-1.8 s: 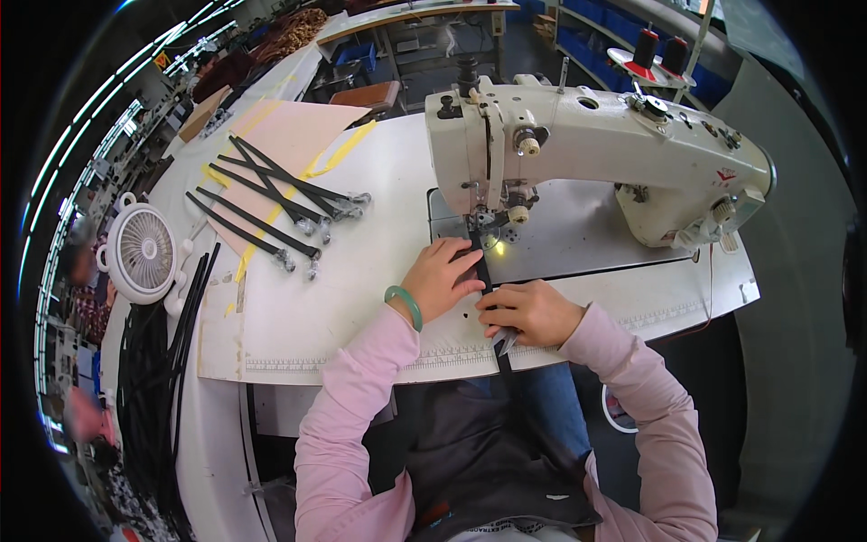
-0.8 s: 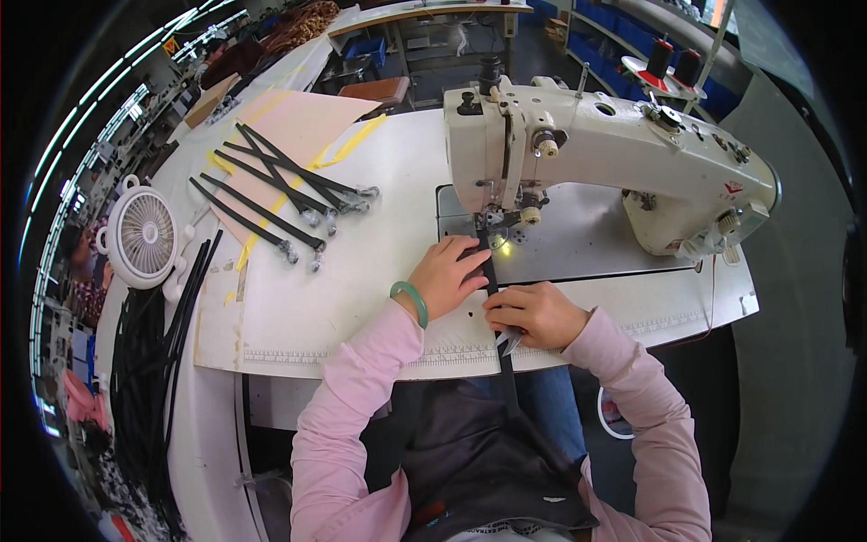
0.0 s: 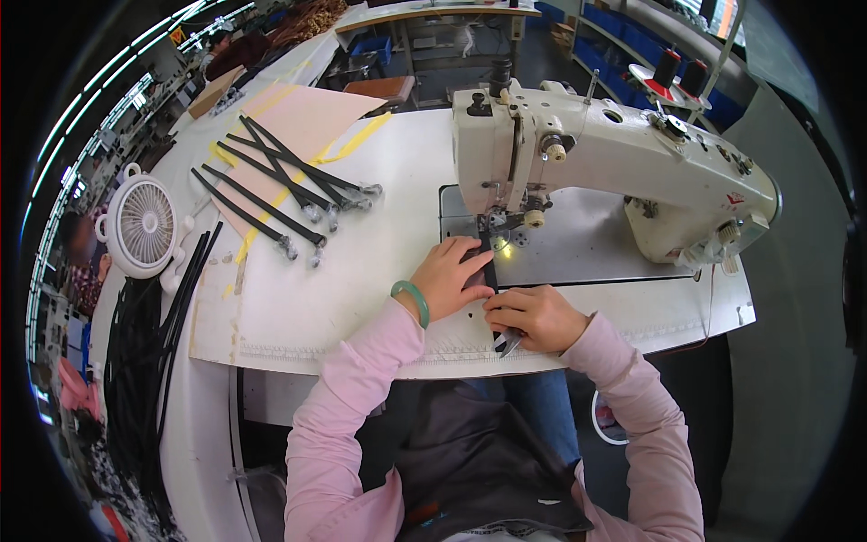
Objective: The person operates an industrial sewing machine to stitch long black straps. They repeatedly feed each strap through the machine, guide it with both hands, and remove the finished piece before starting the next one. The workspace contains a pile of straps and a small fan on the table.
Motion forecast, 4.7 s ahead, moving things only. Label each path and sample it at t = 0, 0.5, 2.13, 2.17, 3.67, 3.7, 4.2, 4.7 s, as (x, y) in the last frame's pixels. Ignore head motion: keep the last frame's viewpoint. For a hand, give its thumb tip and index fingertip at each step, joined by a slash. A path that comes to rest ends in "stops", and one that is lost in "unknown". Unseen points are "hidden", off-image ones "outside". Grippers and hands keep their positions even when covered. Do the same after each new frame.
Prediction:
black strap with metal clasps: (488, 260) (490, 265) (480, 216) (482, 216) (405, 161) stops
metal thread snips with red cord: (508, 341) (512, 342) (659, 286) (659, 287) hidden hidden hidden hidden
left hand: (486, 293)/(491, 254) (488, 294)/(492, 253) (475, 221)/(477, 219) (476, 221)/(478, 219) (476, 241)/(471, 237) stops
right hand: (506, 328)/(500, 321) (509, 329)/(499, 320) (635, 264)/(635, 257) (671, 251)/(671, 241) (771, 228)/(766, 220) (768, 227)/(763, 219) (774, 209)/(769, 209) (778, 217)/(770, 219)

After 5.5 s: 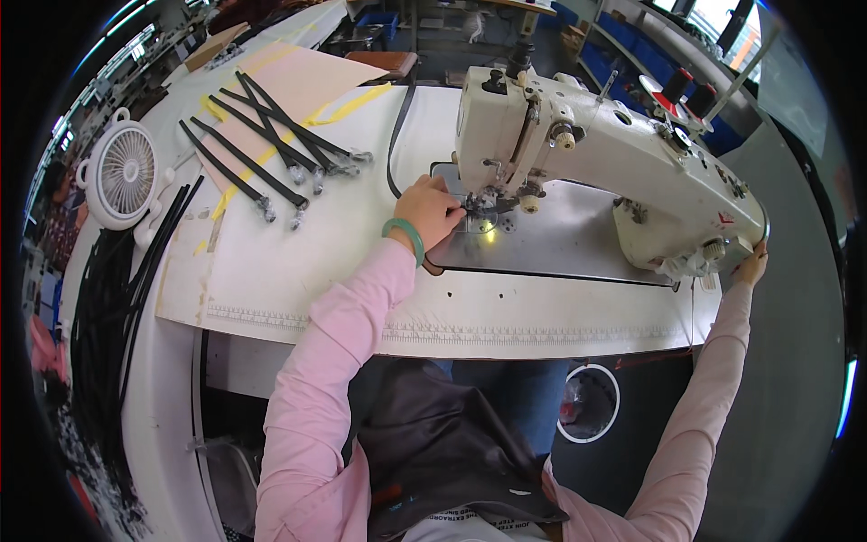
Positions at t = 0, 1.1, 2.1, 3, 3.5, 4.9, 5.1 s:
black strap with metal clasps: (397, 133) (418, 234) (491, 394) (477, 260) (477, 235) (474, 214) (474, 211)
metal thread snips with red cord: hidden hidden (490, 318) (507, 329) (499, 318) stops
left hand: (460, 212)/(454, 208) (477, 301)/(471, 296) (479, 450)/(484, 425) (469, 313)/(472, 301) (475, 266)/(474, 238) stops
right hand: (761, 240)/(753, 240) (623, 280)/(618, 283) (488, 308)/(479, 299) (498, 323)/(489, 320) (492, 310)/(485, 302) stops

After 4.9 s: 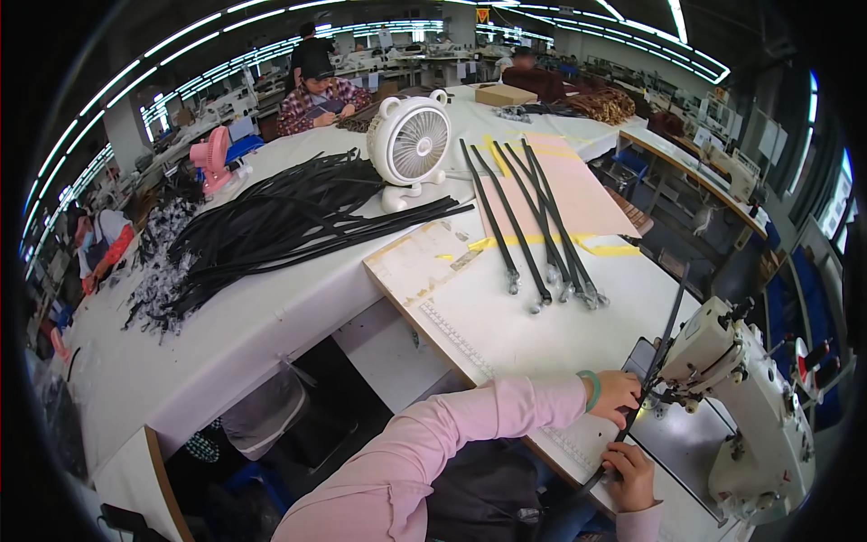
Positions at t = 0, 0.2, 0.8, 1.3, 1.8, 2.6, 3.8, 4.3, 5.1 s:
black strap with metal clasps: (645, 390) (646, 388) (651, 373) (629, 416) (633, 407) (637, 387) (644, 392) stops
metal thread snips with red cord: (611, 473) (612, 474) (605, 477) (605, 478) (623, 458) hidden hidden hidden hidden
left hand: (618, 428)/(632, 409) (617, 428)/(633, 408) (616, 430)/(633, 408) (612, 425)/(629, 403) (616, 413)/(627, 404) (624, 405)/(631, 400) stops
right hand: (609, 467)/(609, 457) (610, 467)/(609, 457) (608, 470)/(608, 459) (610, 476)/(608, 456) (627, 460)/(624, 439) unknown

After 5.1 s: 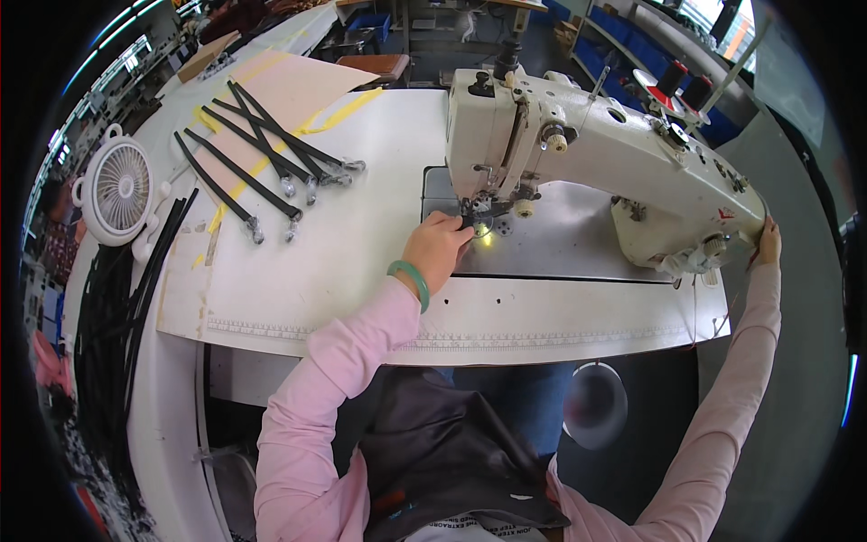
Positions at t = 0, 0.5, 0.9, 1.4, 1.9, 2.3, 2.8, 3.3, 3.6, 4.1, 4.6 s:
black strap with metal clasps: (467, 217) (450, 220) (448, 218) (451, 218) (455, 215) (458, 214) (454, 216) (458, 213) (454, 213) (430, 135) (434, 134)
black strap with metal clasps: (214, 187) (214, 187) (214, 187) (214, 187) (214, 187) (214, 187) (214, 187) (214, 187) (214, 187) (214, 187) (121, 236)
sewing machine handwheel: (761, 220) (743, 206) (742, 206) (743, 209) (748, 210) (753, 212) (748, 211) (752, 213) (748, 210) (737, 204) (740, 206)
left hand: (449, 244)/(458, 232) (443, 245)/(452, 233) (446, 242)/(454, 231) (445, 244)/(453, 233) (443, 243)/(454, 229) (447, 238)/(453, 233) (446, 242)/(452, 235) (448, 240)/(452, 234) (441, 243)/(451, 231) (427, 192)/(420, 197) (253, 239)/(262, 225)
right hand: (756, 205)/(749, 208) (751, 211)/(744, 210) (748, 209)/(741, 217) (746, 223)/(737, 221) (753, 202)/(748, 205) (754, 219)/(746, 217) (744, 227)/(735, 227) (742, 234)/(734, 231) (743, 235)/(733, 227) (751, 219)/(745, 217) (732, 250)/(726, 246)

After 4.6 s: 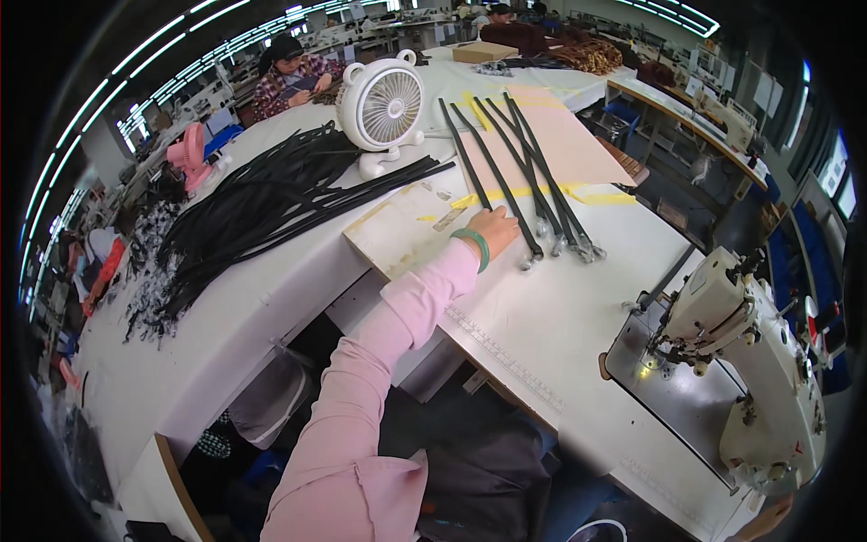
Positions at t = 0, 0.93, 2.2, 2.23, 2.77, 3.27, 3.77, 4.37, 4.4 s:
black strap with metal clasps: (465, 160) (567, 442) (580, 425) (577, 423) (577, 421) (580, 420) (585, 428) (577, 431) (577, 431)
left hand: (506, 243)/(519, 240) (592, 322)/(604, 321) (632, 371)/(640, 357) (631, 368)/(639, 355) stops

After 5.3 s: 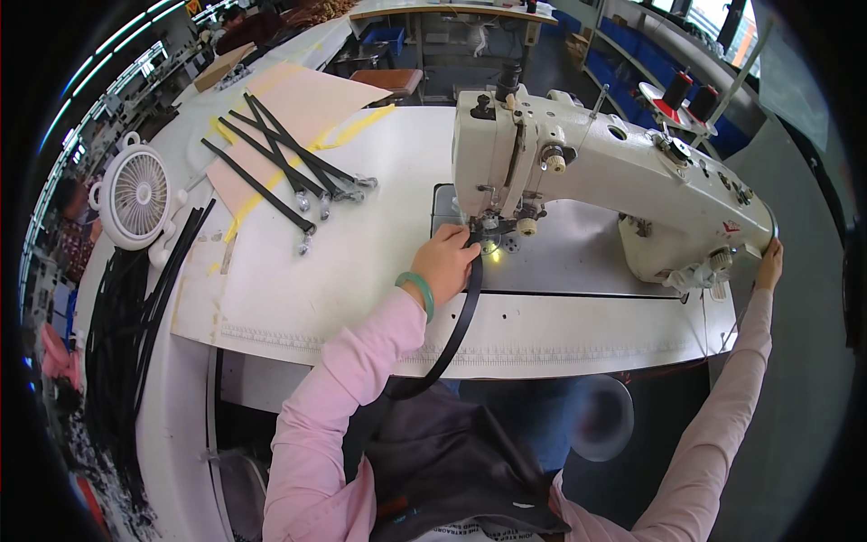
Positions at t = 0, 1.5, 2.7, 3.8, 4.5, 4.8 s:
black strap with metal clasps: hidden hidden hidden hidden (451, 146) (400, 136)
black strap with metal clasps: (442, 363) (435, 371) (449, 369) (475, 378) (463, 365) (467, 366)
metal thread snips with red cord: hidden hidden hidden (505, 347) (508, 331) (542, 308)
left hand: (464, 263)/(477, 246) (464, 257)/(477, 243) (465, 269)/(475, 252) (454, 265)/(473, 254) (478, 162)/(470, 140) (419, 193)/(420, 176)
right hand: (776, 236)/(772, 235) (780, 213)/(778, 215) (763, 263)/(758, 263) (494, 338)/(481, 319) (503, 327)/(494, 295) (517, 303)/(523, 285)

